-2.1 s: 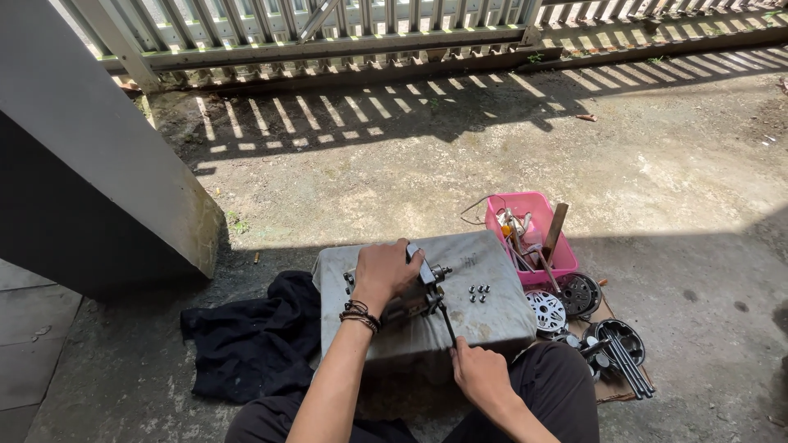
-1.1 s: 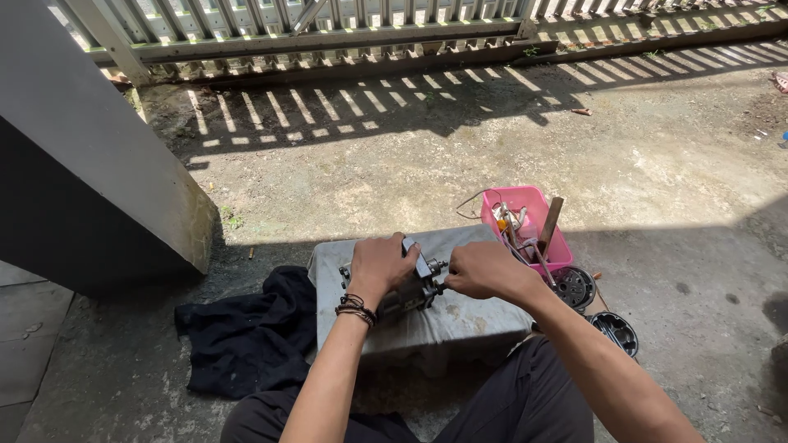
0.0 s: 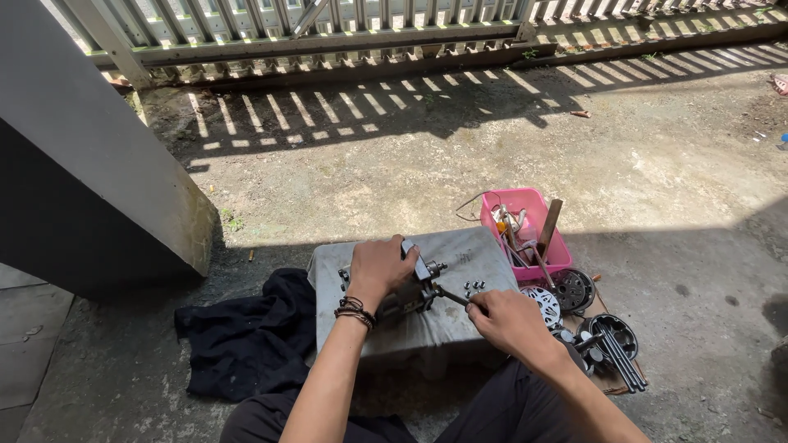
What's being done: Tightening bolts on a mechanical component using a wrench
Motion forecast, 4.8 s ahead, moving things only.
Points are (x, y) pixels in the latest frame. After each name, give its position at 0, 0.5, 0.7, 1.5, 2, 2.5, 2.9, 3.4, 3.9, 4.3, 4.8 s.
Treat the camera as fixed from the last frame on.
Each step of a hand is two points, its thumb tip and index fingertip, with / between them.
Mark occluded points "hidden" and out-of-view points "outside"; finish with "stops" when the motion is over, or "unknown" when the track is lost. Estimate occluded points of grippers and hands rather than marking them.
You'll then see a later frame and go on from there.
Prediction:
steel open-end wrench: (463, 302) (447, 287) (446, 287) (436, 280) (453, 331) (461, 303) (451, 296) (468, 317) (457, 290) (465, 297) (454, 256)
left hand: (414, 251)/(398, 245) (415, 250)/(399, 244) (415, 250)/(399, 245) (413, 249)/(396, 244) (413, 244)/(390, 248) (413, 247)/(391, 248) (413, 248)/(396, 243) (411, 246)/(388, 248) (410, 249)/(394, 242) (436, 267)/(400, 239) (426, 288)/(392, 248)
right hand: (471, 305)/(485, 318) (457, 281)/(483, 292) (456, 281)/(483, 293) (433, 272)/(452, 280) (460, 350)/(468, 338) (470, 310)/(478, 310) (456, 295)/(476, 309) (474, 335)/(476, 328) (462, 294)/(466, 299) (474, 308)/(469, 315) (438, 255)/(438, 269)

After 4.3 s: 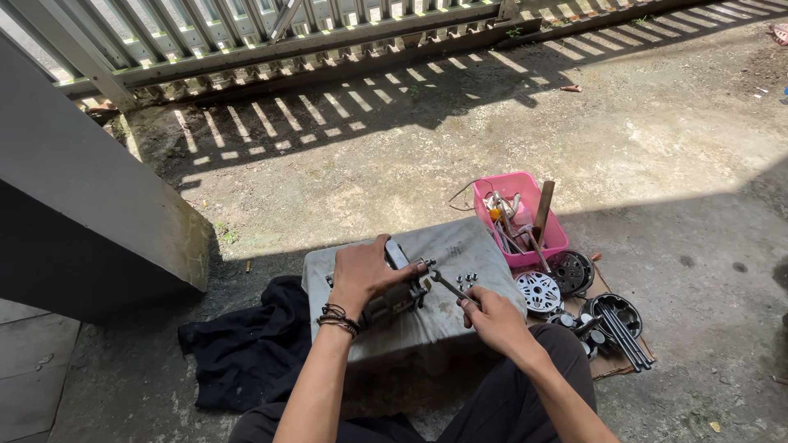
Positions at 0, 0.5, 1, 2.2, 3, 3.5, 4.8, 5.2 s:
steel open-end wrench: (458, 293) (446, 252) (437, 244) (372, 225) (396, 347) (364, 341) (375, 349) (369, 345)
metal compressor housing: (389, 288) (392, 285) (382, 286) (374, 281) stops
left hand: (422, 266)/(387, 241) (418, 287)/(381, 250) (407, 291)/(372, 255) (383, 308)/(351, 270) (358, 313)/(343, 274) (354, 316)/(341, 276) stops
right hand: (467, 304)/(463, 310) (429, 252)/(431, 266) (420, 256)/(427, 261) (379, 249)/(387, 250) (397, 352)/(392, 372) (360, 343)/(350, 358) (376, 361)/(370, 362) (368, 355)/(362, 350)

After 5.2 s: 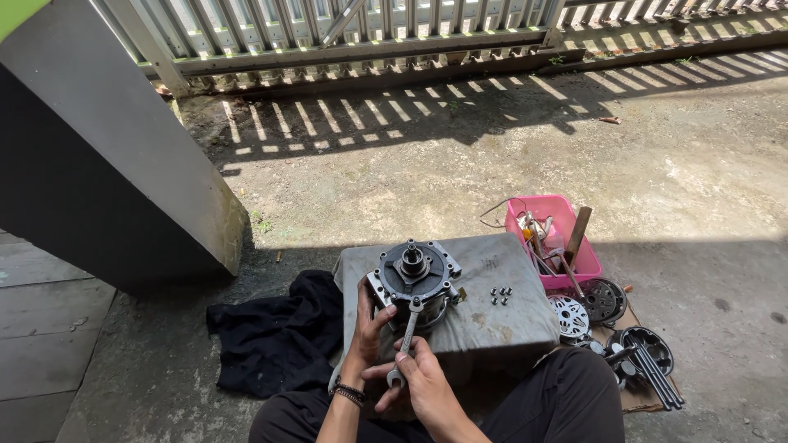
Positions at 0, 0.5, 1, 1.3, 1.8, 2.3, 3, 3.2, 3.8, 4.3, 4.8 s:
steel open-end wrench: (405, 343) (384, 329) (379, 321) (382, 321) (385, 316) (453, 318) (406, 349) (400, 342) (402, 341) (446, 326) (440, 341)
left hand: (392, 313)/(380, 271) (388, 308)/(375, 270) (380, 332)/(372, 302) (375, 339)/(373, 310) (377, 322)/(377, 292) (398, 312)/(383, 270) stops
right hand: (404, 353)/(397, 348) (377, 335)/(365, 322) (368, 321)/(361, 320) (370, 320)/(363, 316) (377, 318)/(365, 316) (459, 320)/(448, 329) (403, 362)/(398, 357) (392, 351)/(388, 347) (397, 350)/(393, 341) (445, 326)/(430, 331) (442, 349)/(431, 343)

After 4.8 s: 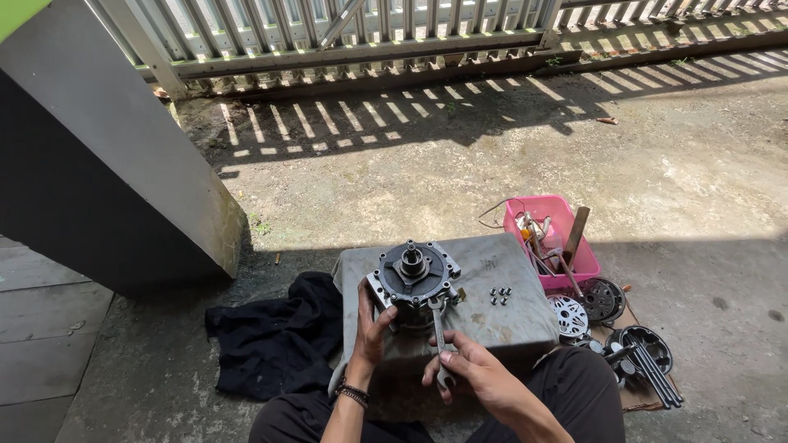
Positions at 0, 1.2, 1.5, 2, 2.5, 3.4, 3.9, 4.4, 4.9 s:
steel open-end wrench: (441, 343) (388, 332) (465, 327) (417, 346) (435, 337) (411, 343) (411, 340) (456, 336) (411, 344)
right hand: (443, 350)/(431, 345) (377, 331)/(362, 345) (469, 316)/(463, 334) (417, 358)/(412, 346) (432, 337)/(424, 339) (410, 353)/(405, 342) (407, 344)/(400, 345) (465, 339)/(453, 329) (412, 354)/(408, 341)

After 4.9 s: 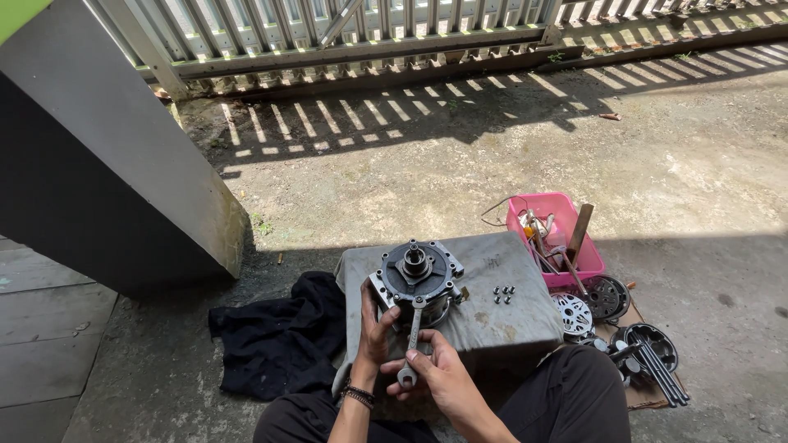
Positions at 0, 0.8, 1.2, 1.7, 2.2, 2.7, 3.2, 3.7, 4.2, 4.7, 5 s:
steel open-end wrench: (412, 342) (474, 320) (414, 342) (461, 320) (426, 344) (410, 341) (449, 324) (426, 344) (412, 341) (414, 337) (451, 325)
right hand: (413, 352)/(410, 339) (481, 321)/(467, 315) (415, 353)/(410, 341) (466, 321)/(456, 321) (427, 355)/(421, 343) (406, 352)/(404, 336) (456, 322)/(435, 325) (426, 354)/(418, 340) (408, 348)/(402, 336) (410, 340)/(399, 330) (456, 321)/(438, 323)

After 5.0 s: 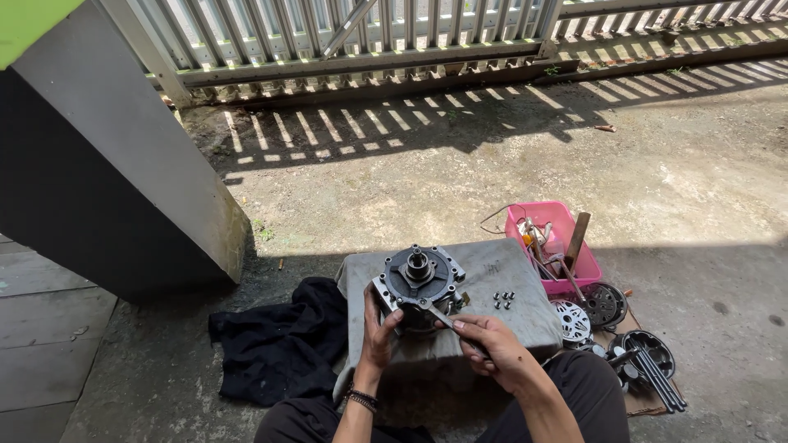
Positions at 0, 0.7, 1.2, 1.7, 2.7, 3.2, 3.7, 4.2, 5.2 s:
steel open-end wrench: (453, 327) (419, 343) (439, 337) (443, 344) (454, 337) (413, 343) (436, 344) (439, 345) (450, 343)
right hand: (458, 323)/(440, 326) (417, 351)/(411, 338) (435, 332)/(420, 330) (449, 347)/(436, 336) (461, 341)/(447, 329) (410, 352)/(407, 336) (430, 347)/(417, 336) (444, 353)/(432, 334) (456, 351)/(436, 339)

